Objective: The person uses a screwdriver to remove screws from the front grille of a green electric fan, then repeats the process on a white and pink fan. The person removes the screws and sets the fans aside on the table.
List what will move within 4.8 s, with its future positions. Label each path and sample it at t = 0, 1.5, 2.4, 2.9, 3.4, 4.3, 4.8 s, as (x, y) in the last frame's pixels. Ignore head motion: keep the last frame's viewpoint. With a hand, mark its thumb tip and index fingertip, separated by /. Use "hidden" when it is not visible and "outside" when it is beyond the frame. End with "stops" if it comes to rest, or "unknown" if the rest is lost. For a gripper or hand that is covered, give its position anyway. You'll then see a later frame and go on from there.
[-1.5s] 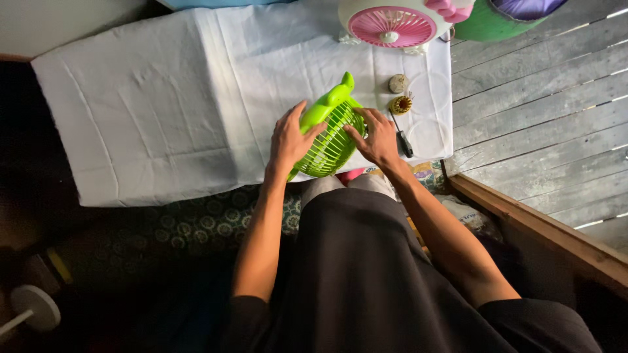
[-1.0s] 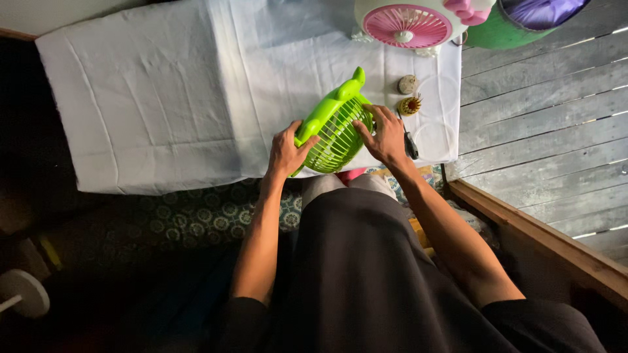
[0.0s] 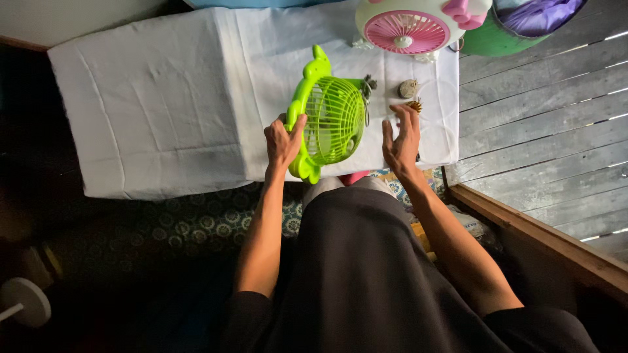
left hand: (305, 114)/(295, 125) (285, 119)/(294, 123) (289, 125)/(299, 128) (292, 129)/(302, 131) (293, 131)/(304, 134) (293, 125)/(303, 130) (289, 115)/(297, 122)
right hand: (386, 120)/(392, 105) (359, 159)/(374, 123) (366, 146)/(385, 114) (372, 145)/(388, 114) (380, 138)/(385, 107) (371, 144)/(387, 106) (359, 146)/(379, 110)

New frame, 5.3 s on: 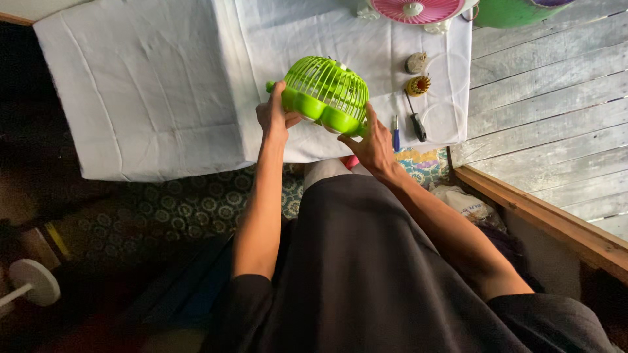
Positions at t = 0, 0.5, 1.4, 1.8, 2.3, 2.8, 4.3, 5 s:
green frog-shaped fan: (325, 95) (325, 90) (327, 86) (325, 86) (325, 84) (314, 91) stops
small blue-handled screwdriver: (395, 135) (395, 135) (395, 135) (395, 135) (395, 135) (398, 129) (347, 142) (338, 136)
left hand: (280, 83)/(288, 96) (285, 65)/(289, 83) (283, 69)/(294, 79) (329, 96)/(297, 77) (347, 85)/(292, 74) (313, 100)/(270, 85) (289, 110)/(265, 82) (291, 111)/(267, 84)
right hand: (341, 140)/(367, 99) (341, 137)/(361, 122) (341, 132)/(359, 121) (340, 132)/(360, 120) (352, 139)/(358, 121) (387, 139)/(396, 129) (353, 147)/(344, 139) (344, 140)/(330, 137)

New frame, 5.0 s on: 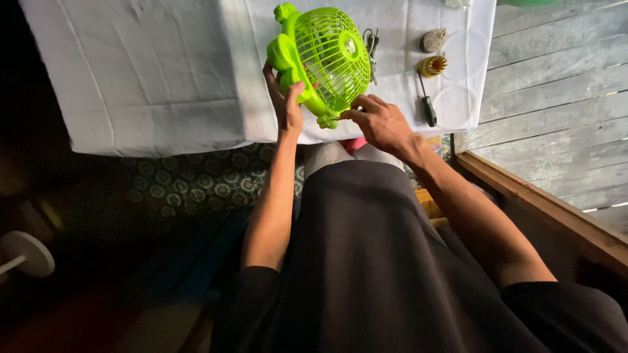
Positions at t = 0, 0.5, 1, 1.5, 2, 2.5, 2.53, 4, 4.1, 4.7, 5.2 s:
green frog-shaped fan: (322, 64) (321, 65) (322, 65) (322, 64) (321, 65) (322, 63) (322, 64) (307, 67) stops
small blue-handled screwdriver: (350, 115) (348, 116) (350, 115) (351, 114) (350, 115) (351, 113) (351, 114) (297, 94) (296, 95) (292, 94) (289, 91)
left hand: (300, 85)/(274, 54) (304, 87)/(278, 57) (306, 85)/(278, 58) (307, 85)/(279, 58) (306, 87)/(279, 58) (305, 85)/(279, 56) (305, 85)/(279, 57) (259, 88)/(268, 73) stops
right hand: (356, 119)/(341, 115) (349, 117)/(337, 114) (353, 118)/(344, 112) (351, 114)/(345, 113) (351, 116)/(343, 112) (350, 114)/(345, 111) (349, 115)/(345, 111) (308, 101)/(296, 83) (309, 108)/(296, 85) (305, 102)/(289, 92) (293, 97)/(293, 89)

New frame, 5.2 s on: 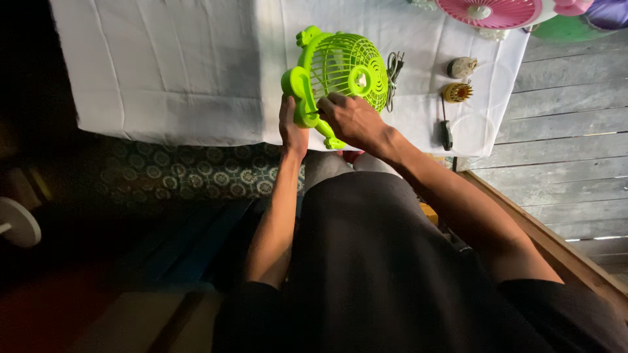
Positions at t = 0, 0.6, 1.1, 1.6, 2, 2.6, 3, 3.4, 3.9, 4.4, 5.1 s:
small blue-handled screwdriver: (322, 111) (324, 108) (326, 108) (326, 108) (326, 109) (315, 111) (321, 109) (316, 91) (312, 91) (311, 86) (312, 86)
left hand: (287, 98)/(299, 85) (292, 96)/(301, 83) (294, 97)/(301, 81) (295, 97)/(301, 81) (297, 95)/(302, 81) (282, 90)/(295, 88) (283, 91)/(296, 90) (282, 94)/(296, 91) (283, 96)/(295, 88) (286, 95)/(298, 89) (301, 95)/(300, 90)
right hand: (323, 116)/(323, 107) (323, 113)/(328, 113) (324, 110)/(329, 112) (323, 110)/(328, 110) (321, 111)/(330, 108) (312, 116)/(312, 105) (325, 115)/(321, 100) (318, 96)/(317, 87) (312, 95)/(311, 86) (322, 89)/(306, 81) (314, 90)/(308, 77)

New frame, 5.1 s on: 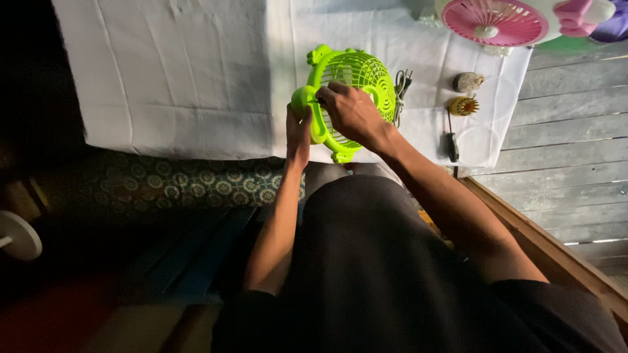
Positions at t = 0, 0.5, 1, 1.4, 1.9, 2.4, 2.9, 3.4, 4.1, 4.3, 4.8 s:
green frog-shaped fan: (344, 98) (349, 102) (361, 104) (374, 103) (390, 100) (383, 86) (366, 49) (360, 17) outside outside outside
small blue-handled screwdriver: (321, 100) (340, 103) (385, 109) (411, 112) (431, 109) (444, 103) (451, 108) (456, 118) (461, 124) stops
left hand: (309, 108)/(308, 103) (322, 110)/(313, 99) (345, 110)/(341, 104) (370, 106)/(364, 103) (399, 99)/(391, 98) (396, 76)/(384, 77) (376, 34)/(358, 40) outside outside outside outside
right hand: (323, 104)/(317, 92) (344, 109)/(342, 99) (387, 115)/(388, 107) (410, 118)/(415, 109) (430, 113)/(432, 105) (443, 111)/(448, 103) (451, 117)/(455, 108) (454, 127)/(458, 122) (458, 131)/(461, 124) stops

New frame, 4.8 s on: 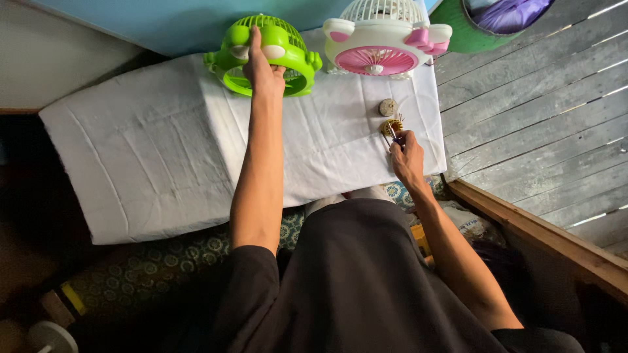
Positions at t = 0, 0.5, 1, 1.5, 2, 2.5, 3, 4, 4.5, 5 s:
small blue-handled screwdriver: (396, 137) (397, 138) (397, 133) (406, 128) (444, 96) (461, 51) (462, 49) (447, 65) (447, 61) (448, 53)
left hand: (253, 28)/(260, 33) (262, 28)/(266, 29) (265, 32)/(268, 38) (279, 47)/(267, 58) (354, 56)/(334, 73) (376, 25)/(344, 63) (392, 39)/(354, 56) (415, 68)/(417, 38) (418, 66)/(417, 42) (383, 71)/(387, 26)
right hand: (396, 144)/(399, 138) (396, 144)/(399, 137) (397, 139)/(399, 133) (406, 134)/(408, 127) (432, 90)/(437, 95) (455, 38)/(445, 50) (456, 39)/(445, 50) (418, 71)/(439, 48) (414, 69)/(438, 39) (416, 63)/(432, 44)

